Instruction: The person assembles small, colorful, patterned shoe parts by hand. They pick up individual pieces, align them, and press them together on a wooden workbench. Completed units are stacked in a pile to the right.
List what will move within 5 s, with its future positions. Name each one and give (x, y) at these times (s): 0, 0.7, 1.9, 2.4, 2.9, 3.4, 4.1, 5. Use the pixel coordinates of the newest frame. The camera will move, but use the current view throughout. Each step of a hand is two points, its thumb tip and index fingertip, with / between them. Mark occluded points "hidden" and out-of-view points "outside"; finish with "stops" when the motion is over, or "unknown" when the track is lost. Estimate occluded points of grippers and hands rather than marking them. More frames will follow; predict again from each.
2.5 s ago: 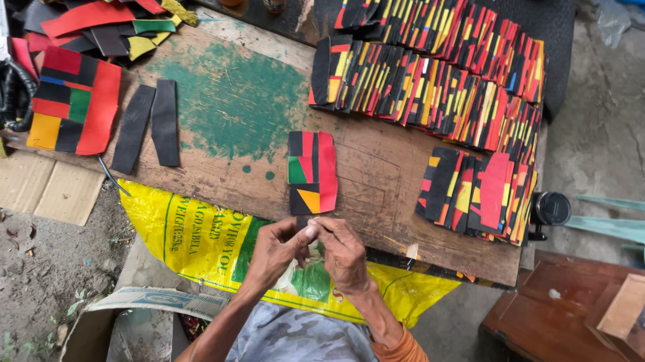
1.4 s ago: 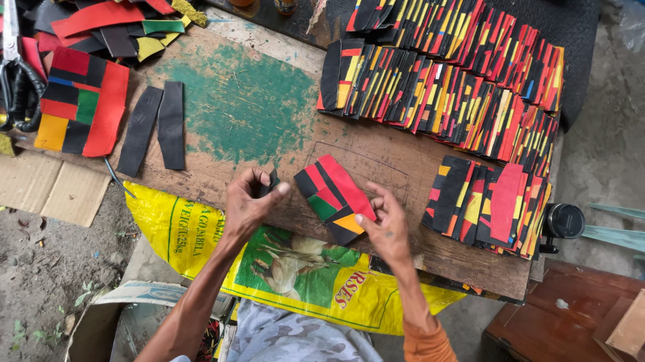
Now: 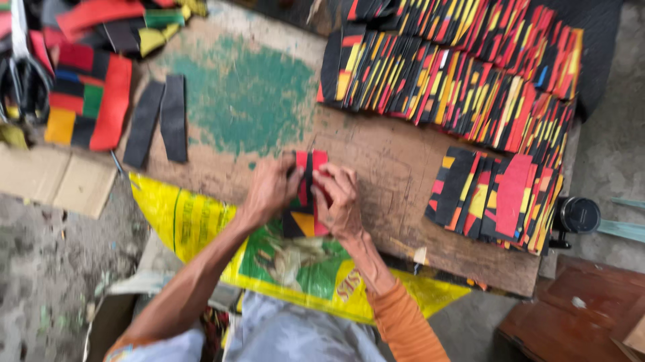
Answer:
left hand: (303, 167)/(297, 170) (298, 166)/(289, 171) (305, 155)/(295, 164) (304, 160)/(295, 169) (309, 179)/(300, 185) (305, 188)/(295, 196) (310, 200)/(300, 201) (282, 160)/(274, 161)
right hand: (315, 190)/(317, 175) (316, 191)/(315, 177) (317, 192)/(316, 184) (317, 189)/(316, 184) (317, 189)/(318, 184) (317, 190)/(318, 186) (317, 190)/(317, 186) (355, 189)/(369, 163)

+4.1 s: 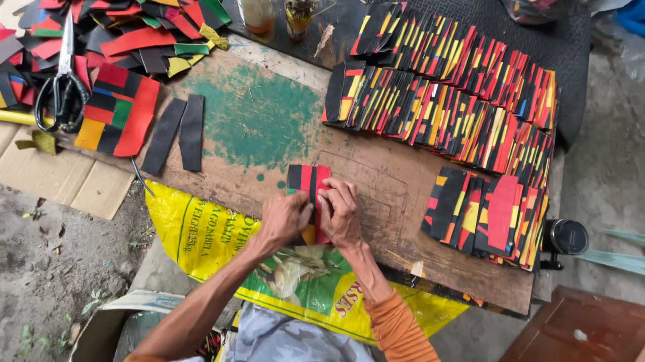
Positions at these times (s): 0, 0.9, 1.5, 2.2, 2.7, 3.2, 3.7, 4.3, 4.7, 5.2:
patchwork panel with yellow triangle: (311, 202) (312, 182) (327, 183) (332, 183) (320, 184) (316, 179) (312, 184) (148, 74) (216, 88) (267, 147)
left hand: (313, 202)/(304, 203) (289, 162)/(281, 163) (338, 172)/(328, 176) (330, 180)/(323, 182) (301, 162)/(293, 163) (275, 170)/(267, 170) (274, 178)/(264, 173) (184, 116)/(171, 129) (186, 107)/(180, 114) (243, 167)/(236, 170)
right hand: (320, 191)/(321, 186) (356, 189)/(370, 165) (347, 184)/(348, 177) (346, 184)/(348, 179) (345, 184)/(346, 179) (296, 218)/(296, 211) (313, 193)/(316, 173) (381, 222)/(385, 208) (382, 230)/(384, 217) (409, 243)/(413, 259)

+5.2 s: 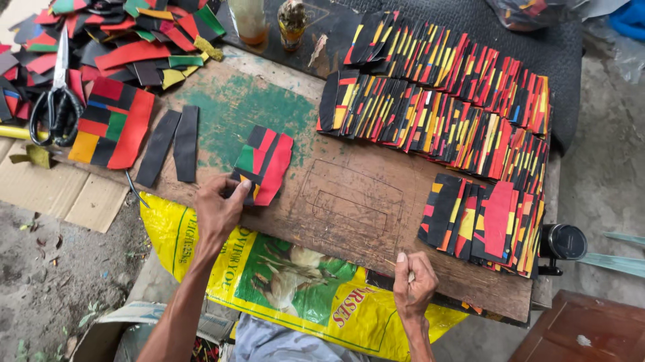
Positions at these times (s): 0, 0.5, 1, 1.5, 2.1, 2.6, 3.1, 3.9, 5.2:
patchwork panel with blue stripe and red edge: (113, 123) (113, 123) (117, 129) (331, 205) (323, 197) (335, 192) (334, 193) (330, 200) (260, 154)
small black leather scrap: hidden (211, 167) (211, 167) (232, 177) (260, 189) hidden hidden hidden (291, 190)
left hand: (240, 184)/(233, 186) (162, 136)/(125, 118) (98, 120)/(89, 103) (239, 160)/(225, 142) (274, 190)/(273, 184) (323, 210)/(312, 216) (320, 210)/(310, 214) (316, 157)/(309, 161) (289, 180)/(289, 172)
right hand: (405, 256)/(409, 272) (379, 254)/(387, 242) (372, 253)/(378, 241) (379, 240)/(380, 229) (343, 206)/(361, 183) (337, 217)/(337, 212) (337, 220)/(337, 214) (347, 214)/(358, 197) (378, 240)/(375, 243)

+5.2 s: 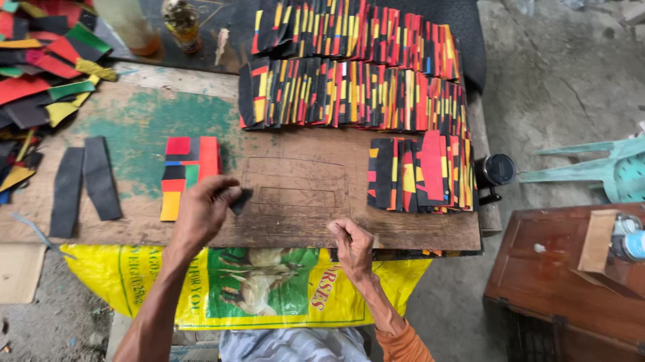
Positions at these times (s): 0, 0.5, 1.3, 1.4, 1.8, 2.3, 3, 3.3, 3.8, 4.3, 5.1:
small black leather scrap: (240, 200) (197, 191) (135, 178) stops
narrow patchwork panel with orange corner: (373, 175) (373, 175) (391, 179) (390, 171) (310, 180) (302, 186) (260, 216) (275, 209) (295, 197) (290, 190) (291, 188)
black leather strip: (384, 174) (384, 174) (398, 170) (397, 171) (316, 178) (310, 184) (323, 214) (325, 222) (326, 202) (326, 210) (327, 201)
left hand: (232, 191)/(230, 184) (187, 179)/(181, 165) (391, 178)/(398, 166) (383, 162)/(392, 152) (312, 230)/(329, 204) (303, 231)/(302, 204) (251, 201)/(229, 175) (272, 223)/(271, 202) (300, 228)/(302, 192) (300, 223)/(297, 186) (299, 225)/(300, 186)
right hand: (337, 225)/(335, 229) (416, 212)/(421, 196) (410, 199)/(408, 183) (402, 199)/(404, 180) (397, 196)/(400, 184) (314, 217)/(317, 202) (321, 238)/(320, 222) (329, 226)/(327, 211) (324, 233)/(323, 202) (322, 231)/(323, 196) (323, 230)/(325, 189)

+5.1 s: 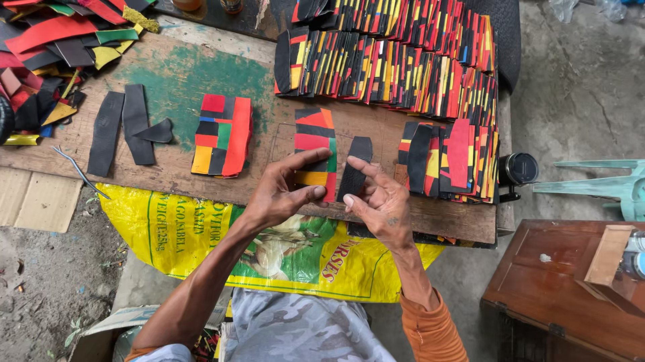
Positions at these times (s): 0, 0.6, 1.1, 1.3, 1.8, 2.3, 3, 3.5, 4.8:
narrow patchwork panel with orange corner: (316, 155) (319, 157) (319, 158) (320, 158) (317, 159) (316, 159) (321, 163) (322, 169) (318, 179)
black leather strip: (355, 169) (352, 170) (351, 171) (352, 172) (350, 172) (348, 172) (352, 175) (351, 176) (348, 181)
left hand: (324, 189)/(328, 152) (323, 193)/(331, 155) (324, 194)/(331, 156) (324, 194)/(330, 158) (325, 197)/(328, 158) (328, 195)/(328, 158) (329, 192)/(331, 167) stops
right hand: (346, 197)/(352, 158) (344, 201)/(348, 160) (343, 203)/(348, 161) (344, 203)/(348, 161) (337, 205)/(346, 161) (336, 205)/(344, 163) (343, 196)/(347, 170) (341, 204)/(344, 175) (340, 207)/(343, 185)

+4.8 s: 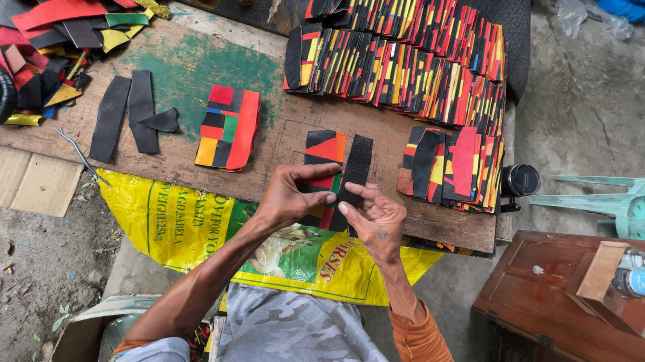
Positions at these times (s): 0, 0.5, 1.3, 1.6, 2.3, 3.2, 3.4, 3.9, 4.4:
narrow patchwork panel with orange corner: (324, 178) (327, 179) (326, 181) (326, 182) (320, 187) (323, 189) (323, 189) stops
black leather strip: (354, 182) (357, 184) (355, 187) (353, 188) (350, 189) (347, 195) (346, 196) (345, 202) (344, 204)
right hand: (343, 208)/(348, 186) (348, 202)/(352, 181) (349, 202)/(353, 183) (344, 203)/(348, 184) (345, 198)/(350, 180) stops

